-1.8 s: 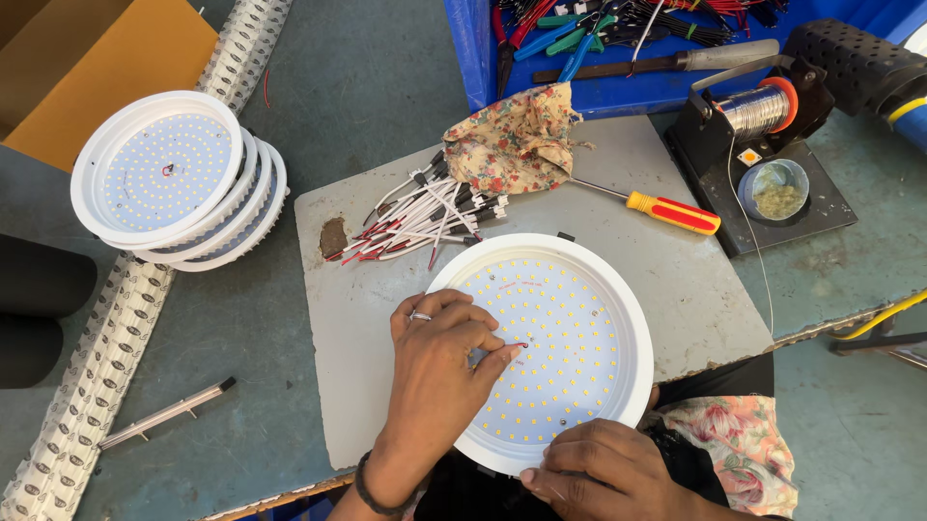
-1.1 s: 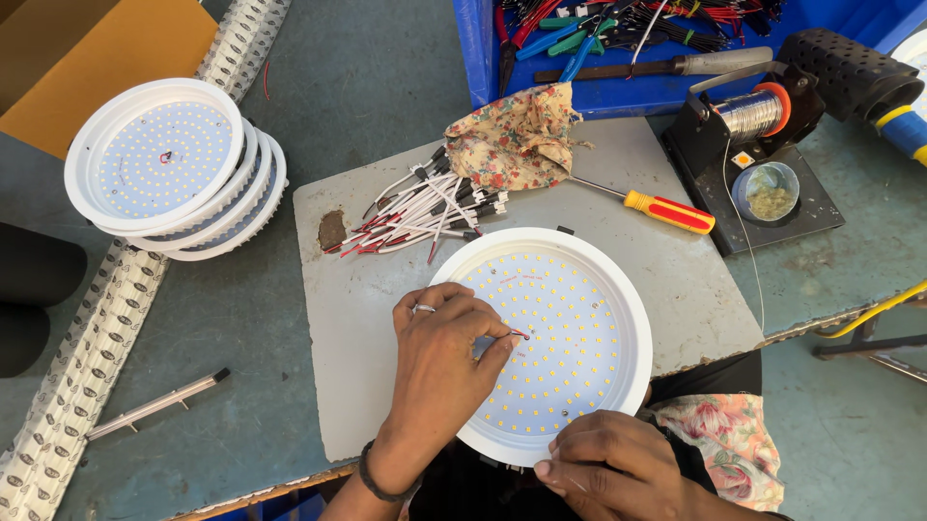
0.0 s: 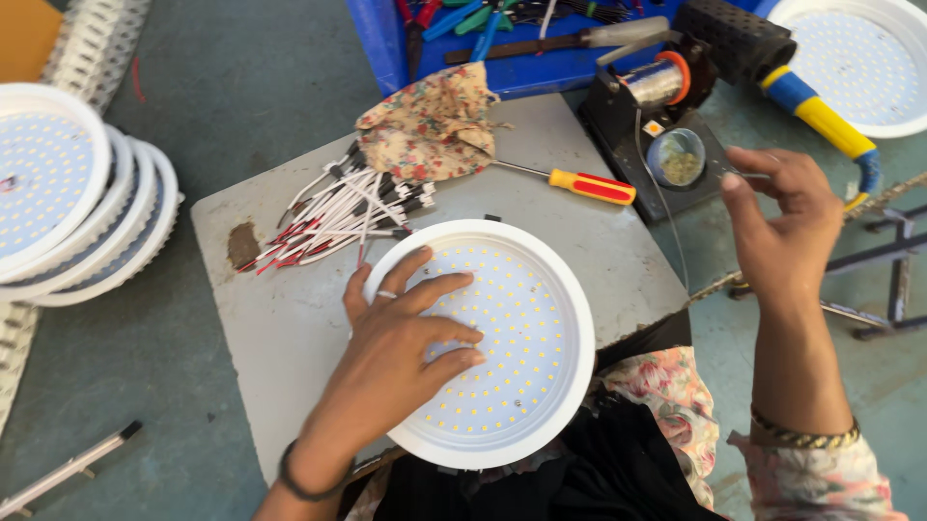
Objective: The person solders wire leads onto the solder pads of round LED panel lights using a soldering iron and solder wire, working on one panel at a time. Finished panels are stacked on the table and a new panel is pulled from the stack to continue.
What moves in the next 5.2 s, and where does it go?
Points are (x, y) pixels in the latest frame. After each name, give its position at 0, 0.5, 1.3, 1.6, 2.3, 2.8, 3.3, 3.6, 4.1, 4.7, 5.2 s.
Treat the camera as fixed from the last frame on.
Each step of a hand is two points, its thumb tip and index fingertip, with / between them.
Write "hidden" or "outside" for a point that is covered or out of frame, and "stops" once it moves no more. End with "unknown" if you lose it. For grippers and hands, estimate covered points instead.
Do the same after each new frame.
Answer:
yellow and blue soldering iron: (789, 91) (789, 91) (789, 91) (789, 91) (789, 91) (789, 91) (789, 91) (792, 95) (880, 89) (642, 312) (631, 308)
round white LED panel light: (475, 343) (469, 346) (477, 342) (476, 339) (476, 341) (475, 341) (477, 343) (477, 349) (462, 352) (455, 354) (451, 355)
left hand: (479, 363)/(475, 349) (469, 369)/(456, 355) (449, 356)/(461, 343) (462, 352)/(461, 338) (464, 343)/(453, 344) (465, 342)/(453, 341) (467, 344)/(459, 341) (467, 347)/(457, 347) (452, 348)/(444, 348) (442, 350)/(438, 343) (437, 355)/(431, 343)
right hand: (729, 181)/(733, 161) (575, 414)/(556, 336) (501, 464)/(541, 417) (503, 463)/(541, 414) (497, 467)/(536, 421) (497, 467)/(529, 421) (751, 259)/(776, 216) (807, 112)/(830, 79) outside/(893, 230) (644, 304)/(647, 294) (632, 300)/(632, 293)

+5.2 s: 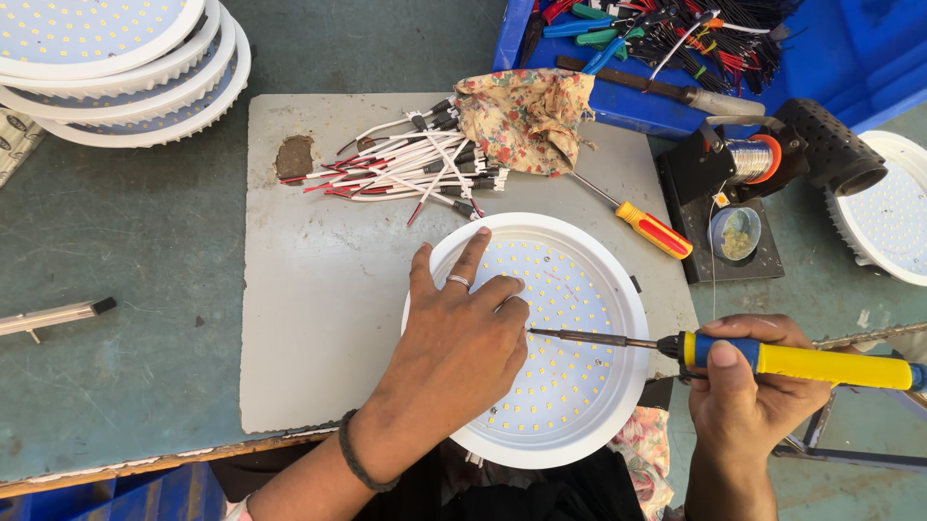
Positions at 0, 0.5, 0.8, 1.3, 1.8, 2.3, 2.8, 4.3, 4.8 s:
yellow and blue soldering iron: (720, 352) (724, 352) (719, 353) (736, 356) (720, 355) (733, 359) (721, 364) (690, 383) (675, 413)
round white LED panel light: (527, 339) (528, 340) (526, 339) (527, 338) (528, 339) (529, 337) (529, 339) (525, 347) (524, 259)
round white LED panel light: hidden hidden hidden hidden hidden hidden hidden (519, 353) (518, 279)
left hand: (514, 334)/(506, 321) (516, 334)/(510, 321) (511, 332)/(510, 320) (514, 333)/(511, 322) (513, 333)/(510, 320) (518, 334)/(513, 318) (517, 334)/(514, 318) (499, 466)/(436, 372) (442, 282)/(434, 214)
right hand: (726, 344)/(718, 339) (731, 345)/(727, 340) (723, 346)/(719, 340) (744, 355)/(738, 344) (720, 351)/(721, 343) (738, 358)/(736, 347) (720, 361)/(722, 350) (679, 402)/(692, 366) (663, 434)/(665, 384)

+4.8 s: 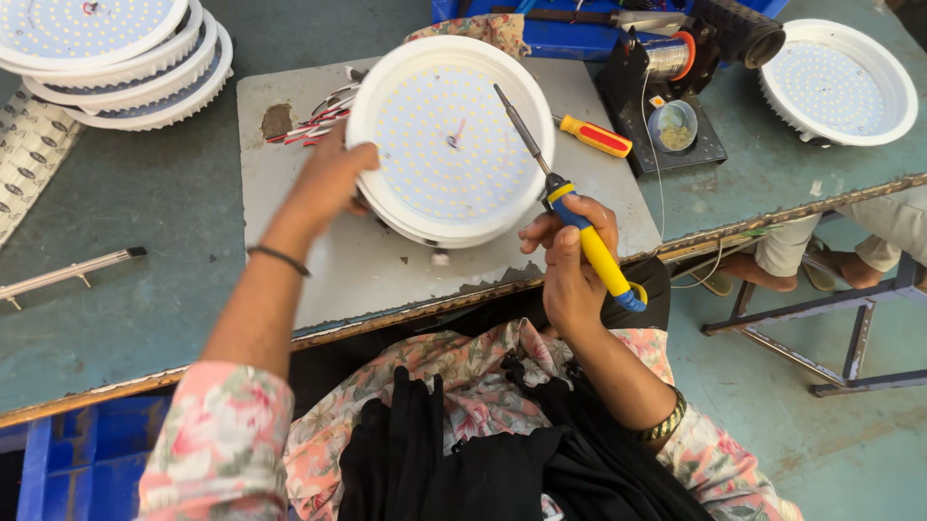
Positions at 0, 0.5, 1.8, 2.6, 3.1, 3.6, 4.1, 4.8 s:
yellow and blue soldering iron: (574, 211) (573, 126) (520, 176) (559, 182) (572, 182) (550, 182) (537, 183) (552, 180)
round white LED panel light: (453, 137) (415, 193) (408, 191) (409, 193) (402, 195) stops
left hand: (381, 152)/(377, 116) (352, 143)/(385, 84) (402, 202)/(394, 208) (392, 203)/(384, 215) (388, 207)/(378, 219) stops
right hand: (570, 235)/(573, 203) (567, 149)/(567, 117) (499, 218)/(510, 193) (545, 212)/(583, 163) (570, 178)/(579, 178) (538, 176)/(548, 172) (521, 177)/(534, 172) (538, 176)/(549, 172)

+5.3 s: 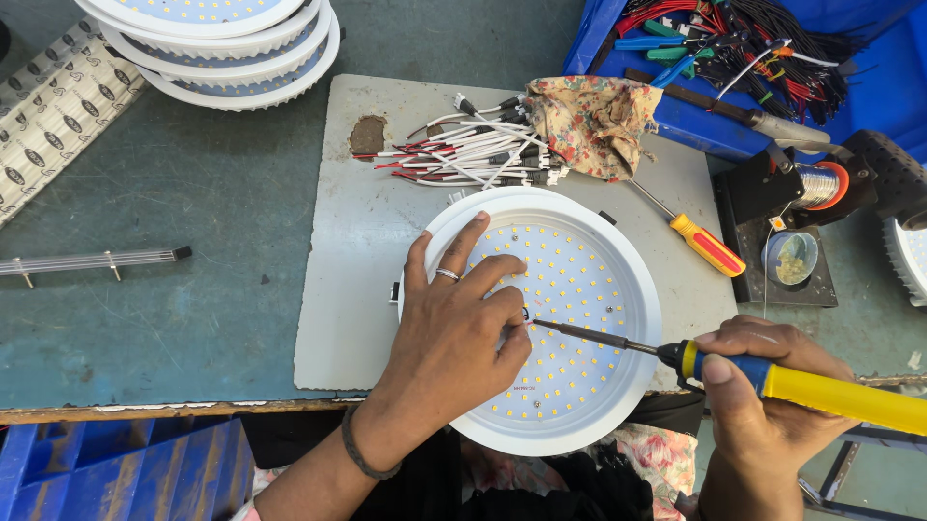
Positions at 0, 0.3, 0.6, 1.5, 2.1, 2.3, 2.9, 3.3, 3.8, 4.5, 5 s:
yellow and blue soldering iron: (727, 368) (747, 368) (727, 366) (739, 373) (744, 378) (745, 375) (732, 375) (732, 374) (857, 374) (921, 256) (885, 255)
round white LED panel light: (535, 320) (535, 319) (534, 320) (535, 321) (537, 321) (535, 320) (539, 321) (540, 320) (543, 321) (505, 302) (522, 307)
left hand: (516, 327)/(504, 333) (517, 327)/(504, 333) (517, 324)/(504, 333) (518, 327)/(505, 333) (519, 326)/(506, 335) (518, 327)/(506, 334) (520, 325)/(508, 334) (522, 326)/(509, 335) (524, 324)/(513, 330) (504, 330)/(476, 313) (518, 327)/(503, 322)
right hand: (713, 360)/(721, 351) (732, 363)/(737, 350) (711, 361)/(717, 351) (726, 367)/(731, 354) (728, 369)/(731, 358) (734, 370)/(738, 357) (719, 368)/(724, 357) (719, 363)/(722, 355) (855, 407)/(894, 376) (838, 288)/(884, 257) (828, 279)/(860, 249)

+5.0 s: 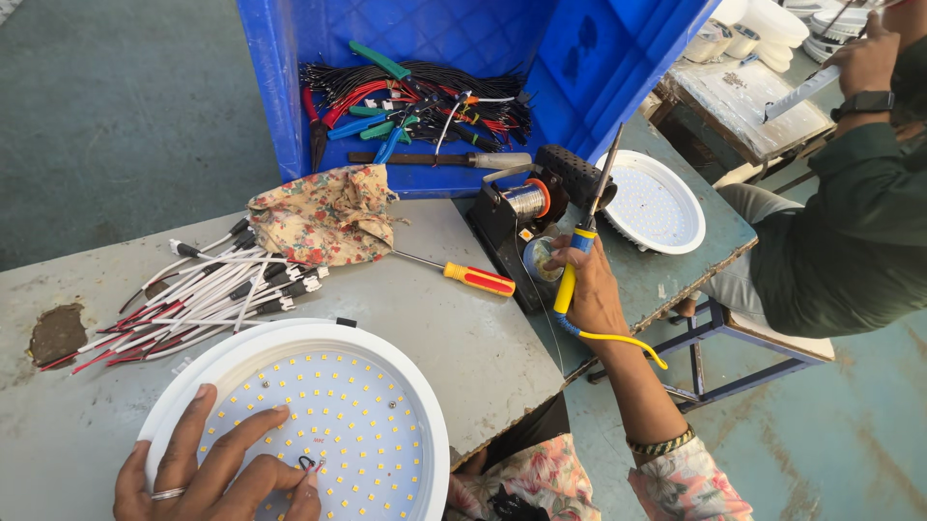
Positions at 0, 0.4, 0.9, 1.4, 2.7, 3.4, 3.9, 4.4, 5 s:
yellow and blue soldering iron: (579, 249) (661, 251) (591, 290) (385, 458) (355, 490) (370, 475) (542, 408) (489, 395) (475, 418)
round white LED panel light: (300, 457) (300, 459) (284, 473) (259, 505) (263, 496) (268, 493) (248, 507) stops
left hand: (303, 482)/(280, 488) (302, 479)/(280, 485) (289, 490)/(273, 481) outside/(227, 516) outside/(226, 501) outside/(227, 497) outside/(227, 505) outside/(233, 507) outside/(231, 506)
right hand: (561, 278)/(559, 254) (600, 295)/(641, 257) (550, 360)/(607, 287) outside/(354, 514) outside outside (558, 436)/(539, 392) (502, 399)/(485, 378) (482, 429)/(473, 400)

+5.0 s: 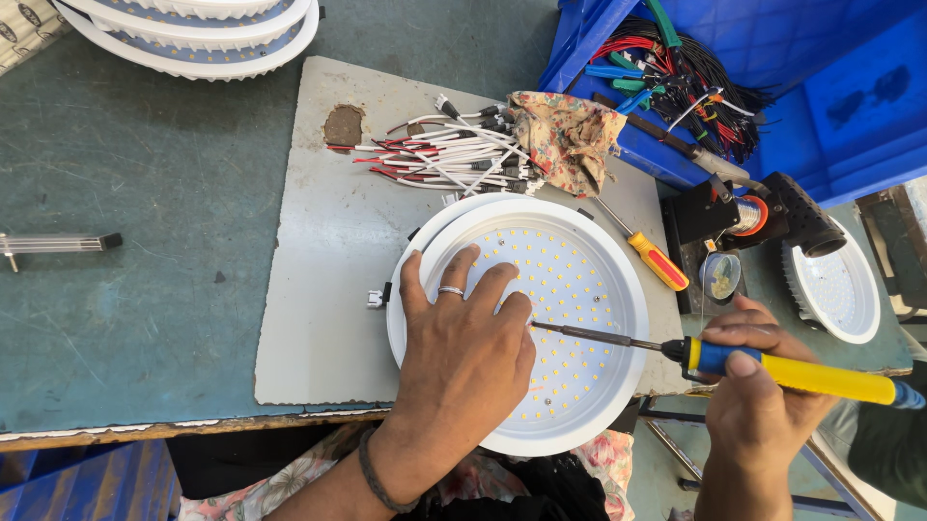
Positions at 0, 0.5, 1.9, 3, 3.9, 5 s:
yellow and blue soldering iron: (720, 359) (719, 360) (733, 368) (731, 356) (757, 353) (679, 384)
round white LED panel light: (527, 327) (526, 327) (584, 382) outside outside hidden
round white LED panel light: (504, 311) (504, 311) (504, 311) (504, 311) (510, 313) (520, 299)
left hand: (521, 332)/(513, 316) (521, 332)/(514, 316) (569, 510)/(565, 428) (283, 10)/outside (538, 363)/(550, 334) (571, 322)/(562, 319)
right hand: (734, 369)/(717, 345) (734, 369)/(717, 344) (686, 397)/(703, 355) (668, 384)/(705, 344) (674, 383)/(742, 358) (585, 415)/(662, 394)

